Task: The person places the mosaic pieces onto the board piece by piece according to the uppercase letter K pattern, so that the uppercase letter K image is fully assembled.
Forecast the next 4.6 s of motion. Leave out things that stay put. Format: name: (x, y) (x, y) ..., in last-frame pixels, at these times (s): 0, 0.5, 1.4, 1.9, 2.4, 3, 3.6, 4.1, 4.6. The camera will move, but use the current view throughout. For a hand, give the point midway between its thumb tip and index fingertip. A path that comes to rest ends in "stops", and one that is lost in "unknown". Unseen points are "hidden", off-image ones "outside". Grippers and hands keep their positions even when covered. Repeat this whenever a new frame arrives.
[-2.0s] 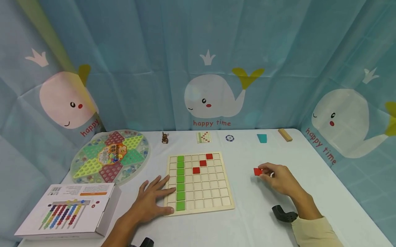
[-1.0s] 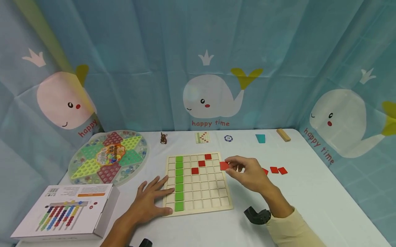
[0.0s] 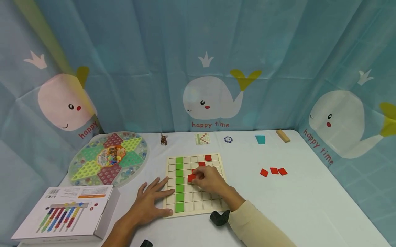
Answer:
red square mosaic tile: (264, 173) (264, 173) (264, 173) (264, 173) (264, 172) (260, 162) (241, 164) (219, 169) (202, 177)
right hand: (188, 180) (184, 181) (234, 162) (259, 165) (263, 174) (259, 164) (239, 167) (216, 171) (199, 179)

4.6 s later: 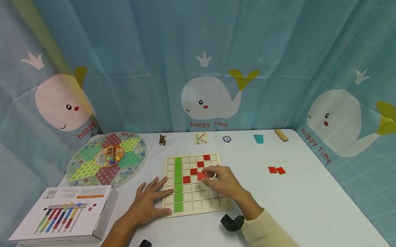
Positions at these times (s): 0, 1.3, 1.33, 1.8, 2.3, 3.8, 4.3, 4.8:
red square mosaic tile: (201, 176) (195, 186) stops
red square mosaic tile: (272, 169) (272, 169) (272, 169) hidden hidden (274, 160) (267, 157) (253, 161)
right hand: (198, 179) (199, 178) (200, 177) (232, 161) (264, 159) (274, 161) (265, 159) (253, 163)

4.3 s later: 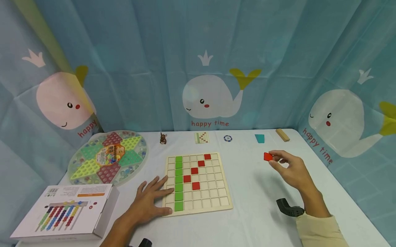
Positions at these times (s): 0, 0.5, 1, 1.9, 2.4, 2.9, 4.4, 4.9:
red square mosaic tile: (268, 157) (254, 161) (230, 175) (206, 191) stops
right hand: (266, 159) (253, 163) (227, 177) (203, 194) (203, 196) (203, 195) (279, 164) (282, 171)

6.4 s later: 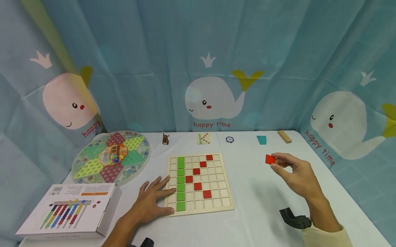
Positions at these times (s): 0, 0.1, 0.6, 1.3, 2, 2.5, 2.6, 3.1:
red square mosaic tile: (270, 159) (266, 161) (242, 175) (216, 188) (209, 202) (208, 203) (208, 203) hidden
right hand: (269, 162) (265, 164) (239, 178) (212, 191) (207, 205) stops

